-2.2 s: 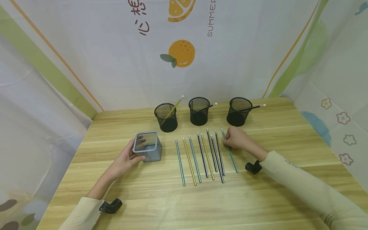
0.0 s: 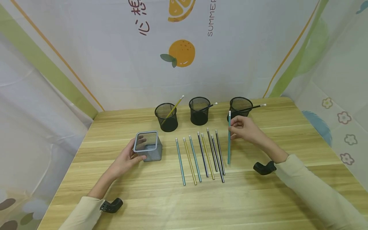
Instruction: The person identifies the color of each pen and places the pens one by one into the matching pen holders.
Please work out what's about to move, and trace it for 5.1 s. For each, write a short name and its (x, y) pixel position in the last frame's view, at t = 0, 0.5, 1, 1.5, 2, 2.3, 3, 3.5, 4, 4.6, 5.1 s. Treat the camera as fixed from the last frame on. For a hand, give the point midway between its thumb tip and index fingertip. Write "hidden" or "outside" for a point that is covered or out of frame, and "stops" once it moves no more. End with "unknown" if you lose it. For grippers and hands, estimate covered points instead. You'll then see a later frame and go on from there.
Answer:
teal pencil: (229, 138) (228, 137) (226, 135) (223, 133) (220, 130) (218, 130) (215, 129) (214, 129) (212, 128) (209, 128) (206, 127)
right hand: (227, 128) (227, 128) (225, 126) (223, 125) (220, 123) (218, 122) (216, 121) (214, 120) (212, 120) (209, 119) (206, 120)

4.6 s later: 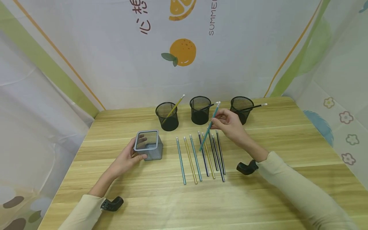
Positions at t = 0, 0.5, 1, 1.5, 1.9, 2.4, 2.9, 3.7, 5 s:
teal pencil: (209, 127) (206, 127) (202, 126) (197, 126) (194, 126) (187, 121) (174, 118) (160, 131) (157, 137)
right hand: (210, 119) (207, 119) (202, 119) (197, 119) (194, 118) (188, 115) (176, 112) (159, 129) (197, 136)

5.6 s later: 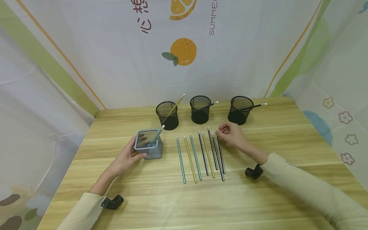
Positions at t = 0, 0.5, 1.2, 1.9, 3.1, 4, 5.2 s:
black pencil: (221, 151) (221, 151) (221, 151) (223, 151) (230, 146) (240, 127) (266, 90)
right hand: (215, 132) (219, 135) (217, 139) (217, 140) (222, 132) (236, 112) (276, 80)

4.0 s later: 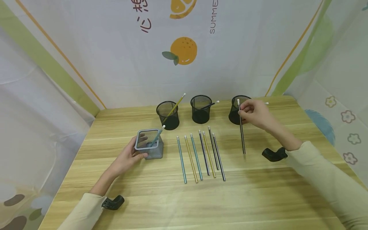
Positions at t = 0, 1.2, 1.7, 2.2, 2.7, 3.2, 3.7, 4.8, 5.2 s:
black pencil: (241, 127) (268, 89) (278, 84) (277, 89) (267, 96) (251, 108) stops
right hand: (237, 112) (278, 79) (288, 78) (286, 82) (277, 88) (279, 84) (275, 81) (249, 102) (239, 114)

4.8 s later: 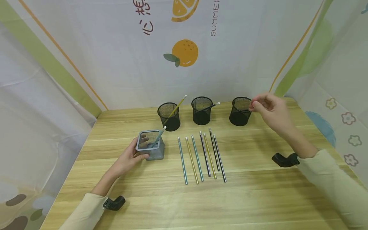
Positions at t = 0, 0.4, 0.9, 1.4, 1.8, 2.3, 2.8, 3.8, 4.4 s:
dark blue pencil: (220, 158) (220, 158) (220, 158) (220, 158) (220, 158) (220, 158) (219, 158) (229, 158) (233, 152)
right hand: (250, 103) (240, 115) (232, 127) (227, 135) (224, 139) (218, 142) (216, 143) (220, 145) (224, 136)

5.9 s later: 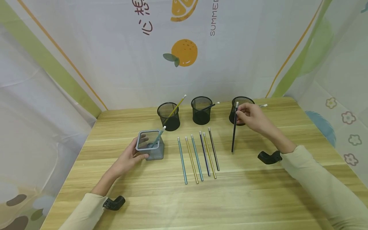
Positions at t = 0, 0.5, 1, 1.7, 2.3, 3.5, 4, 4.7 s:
dark blue pencil: (235, 127) (237, 112) (243, 99) (241, 89) (232, 92) (218, 98) (207, 108) (207, 108)
right hand: (234, 113) (241, 101) (250, 90) (252, 82) (243, 83) (228, 89) (230, 87) (229, 94)

